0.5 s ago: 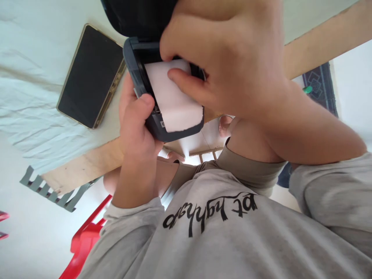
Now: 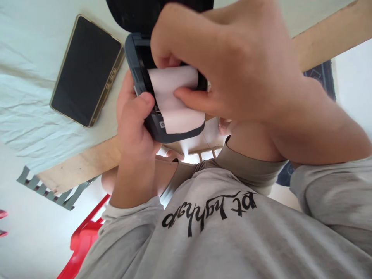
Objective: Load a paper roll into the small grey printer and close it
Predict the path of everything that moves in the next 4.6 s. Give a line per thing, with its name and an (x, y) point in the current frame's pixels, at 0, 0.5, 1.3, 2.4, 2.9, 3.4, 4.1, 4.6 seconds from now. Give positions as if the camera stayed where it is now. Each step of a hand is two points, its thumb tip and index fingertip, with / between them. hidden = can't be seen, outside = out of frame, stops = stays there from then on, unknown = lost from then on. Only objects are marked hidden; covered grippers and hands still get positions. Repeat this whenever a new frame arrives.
small grey printer: hidden (161, 84) (168, 81) (162, 83) (160, 84) (153, 88) (157, 87) (161, 84)
white paper roll with wide black core: (173, 84) outside outside stops
white paper roll with narrow core: (206, 51) (206, 51) (206, 51) (226, 35) (228, 2) (152, 63) (156, 80) (169, 89)
right hand: (187, 75)/(170, 64) outside (280, 25)/outside (232, 27)/(219, 24) outside (181, 66)/(155, 52) (183, 86)/(175, 80) unknown

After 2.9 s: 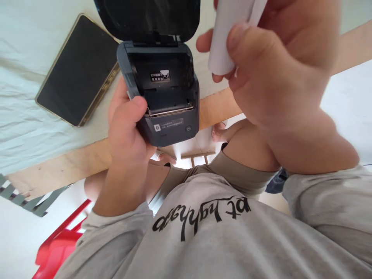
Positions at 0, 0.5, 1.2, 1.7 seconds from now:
white paper roll with narrow core: (232, 33) (159, 75) (160, 91) (171, 98)
left hand: (138, 100)/(153, 70) (138, 102)/(140, 73) (139, 102)/(150, 74) (160, 150)/(120, 48)
right hand: (236, 29)/(220, 7) (186, 81)/(161, 64) (186, 99)/(178, 91) unknown

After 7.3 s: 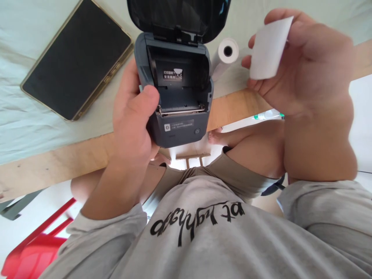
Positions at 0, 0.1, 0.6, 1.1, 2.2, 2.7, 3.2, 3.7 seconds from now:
small grey printer: (176, 91) (176, 91) (176, 89) (176, 97) (177, 95) (181, 96) (178, 93) (180, 91)
white paper roll with wide black core: (269, 49) (269, 52) hidden hidden (185, 101) hidden hidden hidden
left hand: (144, 83)/(162, 55) (142, 81)/(160, 52) (146, 83)/(162, 55) (149, 90)/(161, 62) (178, 134)/(159, 63) (175, 150)/(151, 57) (169, 138)/(150, 57) (142, 85)/(172, 86)
right hand: (283, 32)/(269, 17) (278, 36)/(270, 18) (311, 16)/outside (206, 68)/(190, 22) unknown

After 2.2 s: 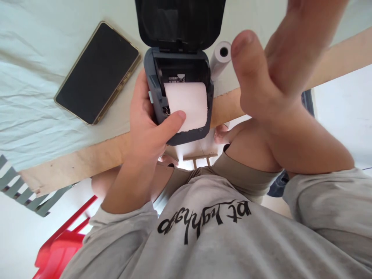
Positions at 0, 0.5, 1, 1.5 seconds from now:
left hand: (182, 130)/(162, 69) (180, 145)/(155, 64) (174, 133)/(154, 65) (148, 88)/(174, 87)

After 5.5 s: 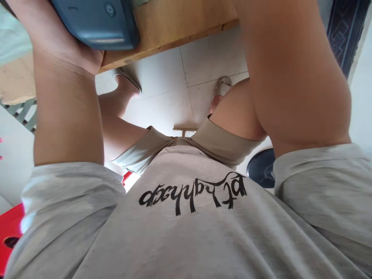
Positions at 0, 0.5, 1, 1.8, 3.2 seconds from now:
small grey printer: hidden hidden (103, 3) outside outside

